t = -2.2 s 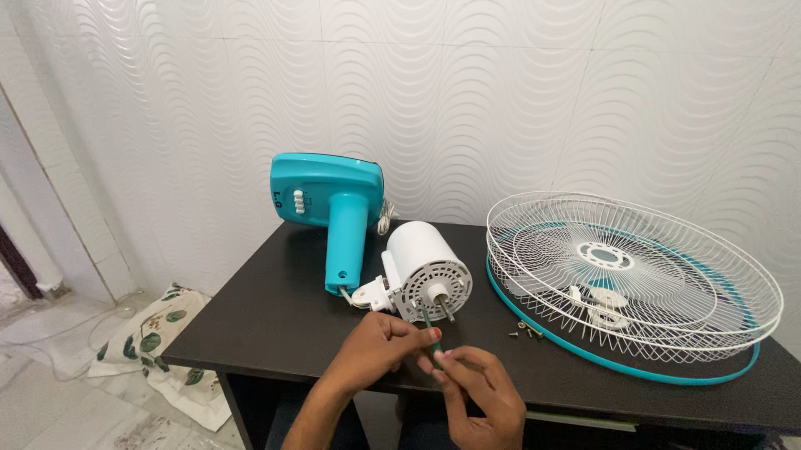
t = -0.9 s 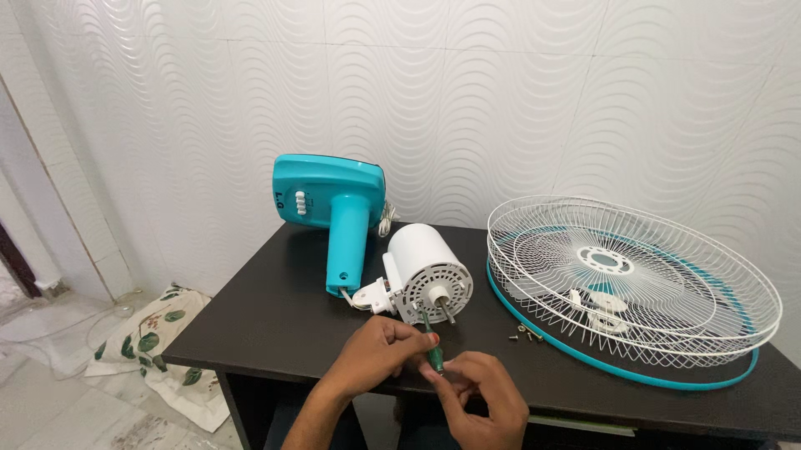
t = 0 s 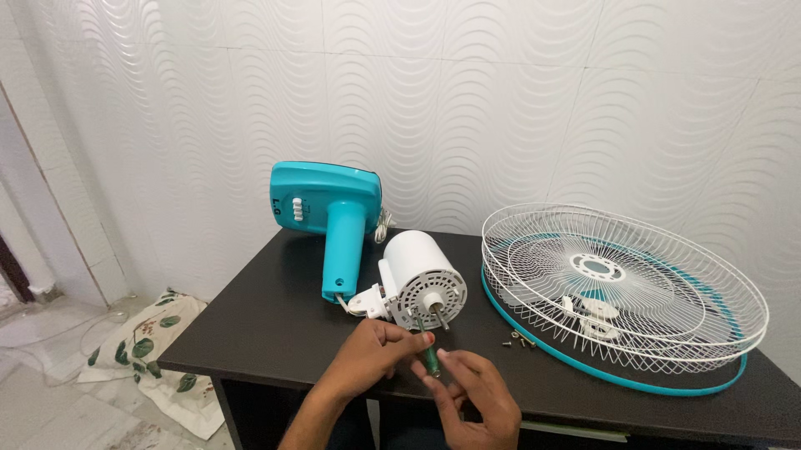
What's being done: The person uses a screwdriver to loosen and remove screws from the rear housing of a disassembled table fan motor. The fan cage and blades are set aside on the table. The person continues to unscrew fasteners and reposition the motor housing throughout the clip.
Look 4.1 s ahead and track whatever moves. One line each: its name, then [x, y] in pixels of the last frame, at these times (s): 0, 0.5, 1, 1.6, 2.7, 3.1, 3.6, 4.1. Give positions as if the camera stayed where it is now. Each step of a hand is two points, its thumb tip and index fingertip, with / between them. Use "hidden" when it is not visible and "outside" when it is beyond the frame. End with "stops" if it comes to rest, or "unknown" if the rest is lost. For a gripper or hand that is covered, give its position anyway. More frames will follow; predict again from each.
right hand: [434, 386]/[443, 353] [436, 381]/[439, 360] [441, 381]/[436, 368] [445, 376]/[437, 360] [442, 382]/[434, 370] stops

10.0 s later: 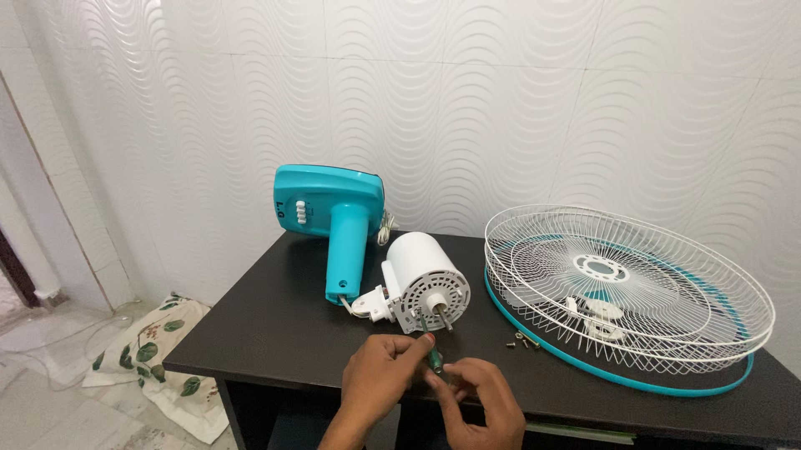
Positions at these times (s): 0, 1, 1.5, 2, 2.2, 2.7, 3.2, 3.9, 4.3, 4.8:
green-handled screwdriver: [433, 352] [451, 355] [450, 355] [450, 358] [451, 358] [451, 356] [457, 356] [557, 409] [595, 404] [596, 407]
small metal screw: hidden hidden hidden hidden hidden [417, 349] [419, 351] [475, 364] [514, 359] [509, 349]
left hand: [430, 339]/[426, 374] [420, 326]/[413, 313] [422, 320]/[412, 325] [426, 320]/[411, 314] [429, 325]/[416, 323] [421, 327]/[413, 322] [414, 357]/[411, 356] [471, 366]/[467, 362] [509, 362]/[503, 356] [526, 352]/[516, 351]
right hand: [435, 380]/[447, 365] [466, 371]/[470, 358] [466, 372]/[469, 359] [462, 377]/[468, 360] [463, 375]/[469, 359] [464, 374]/[470, 356] [472, 369]/[477, 359] [599, 372]/[581, 365] [623, 374]/[601, 368] [624, 376]/[601, 371]

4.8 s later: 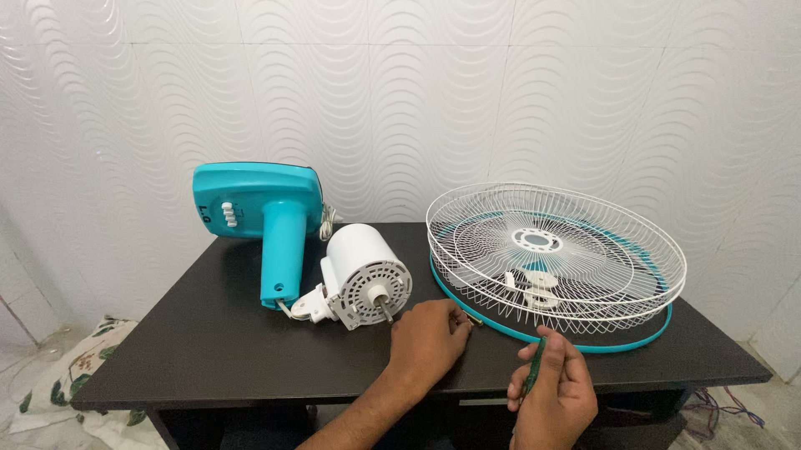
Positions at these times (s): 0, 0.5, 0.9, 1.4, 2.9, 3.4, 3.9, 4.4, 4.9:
green-handled screwdriver: [533, 371] [516, 372] [503, 373] [446, 348] [426, 348] [415, 345] [392, 356] stops
left hand: [468, 328]/[460, 329] [452, 364]/[443, 360] [420, 371]/[413, 372] [369, 341]/[351, 352] [390, 276]/[354, 224] [374, 283]/[358, 230] [365, 282]/[352, 233] stops
right hand: [555, 338]/[536, 336] [527, 334]/[527, 330] [531, 338]/[532, 333] [460, 361]/[475, 363] [434, 361]/[451, 361] [421, 371]/[440, 368] [397, 389]/[414, 389] [393, 385]/[410, 388] [397, 377]/[414, 385]

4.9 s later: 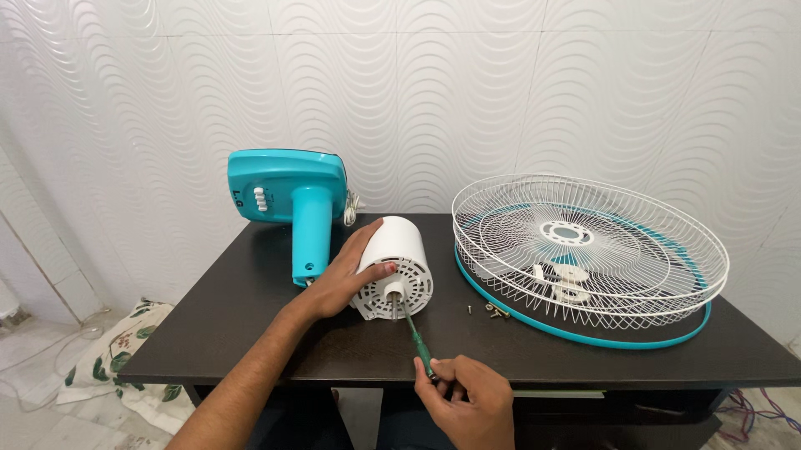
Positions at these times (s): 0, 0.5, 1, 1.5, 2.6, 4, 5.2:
green-handled screwdriver: [418, 341] [429, 335] [427, 331] [419, 313] [438, 259] [460, 243] [430, 219]
white fan motor housing: [393, 267] [402, 265] [392, 264] [385, 261] [396, 276] [404, 285] [407, 285]
left hand: [393, 267]/[375, 222] [413, 267]/[389, 208] [398, 258]/[382, 217] [377, 229]/[372, 220] [400, 210]/[397, 250] [394, 305]/[359, 260] [276, 311]/[298, 308]
right hand: [420, 367]/[437, 374] [433, 360]/[446, 366] [431, 356]/[445, 347] [425, 346]/[435, 335] [467, 266]/[467, 260] [489, 232]/[492, 221] [435, 194]/[432, 177]

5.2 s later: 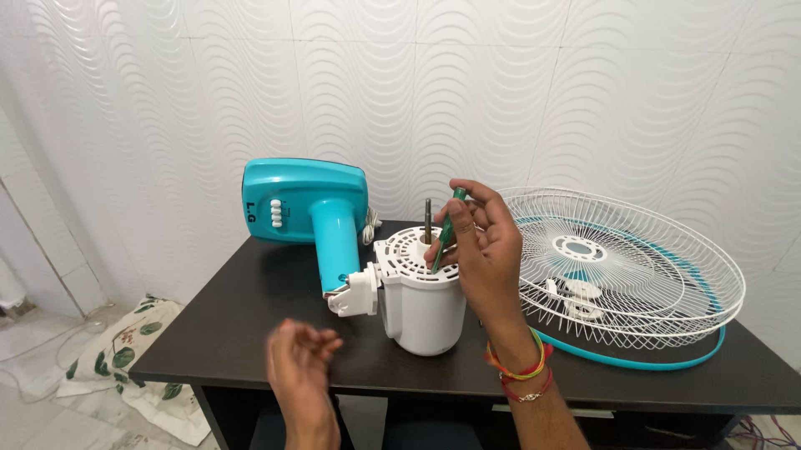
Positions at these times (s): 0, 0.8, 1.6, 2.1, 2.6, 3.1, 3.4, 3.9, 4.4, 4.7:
green-handled screwdriver: [448, 229] [446, 228] [434, 219] [423, 213] [421, 215] stops
left hand: [287, 314]/[308, 312] [341, 244]/[369, 244] [327, 240]/[350, 247] [349, 242]/[376, 254] [348, 242]/[373, 252] [348, 241]/[373, 251] [348, 241]/[373, 250] [345, 243]/[376, 253] [356, 241]/[387, 252] [359, 238]/[381, 246]
right hand: [455, 204]/[451, 186] [446, 205]/[458, 188] [446, 193]/[451, 165] [427, 188]/[420, 158] [428, 190]/[421, 159] [429, 190]/[424, 160] [427, 190]/[420, 161] [414, 179]/[432, 152] [415, 175]/[435, 183] [420, 174]/[430, 179]

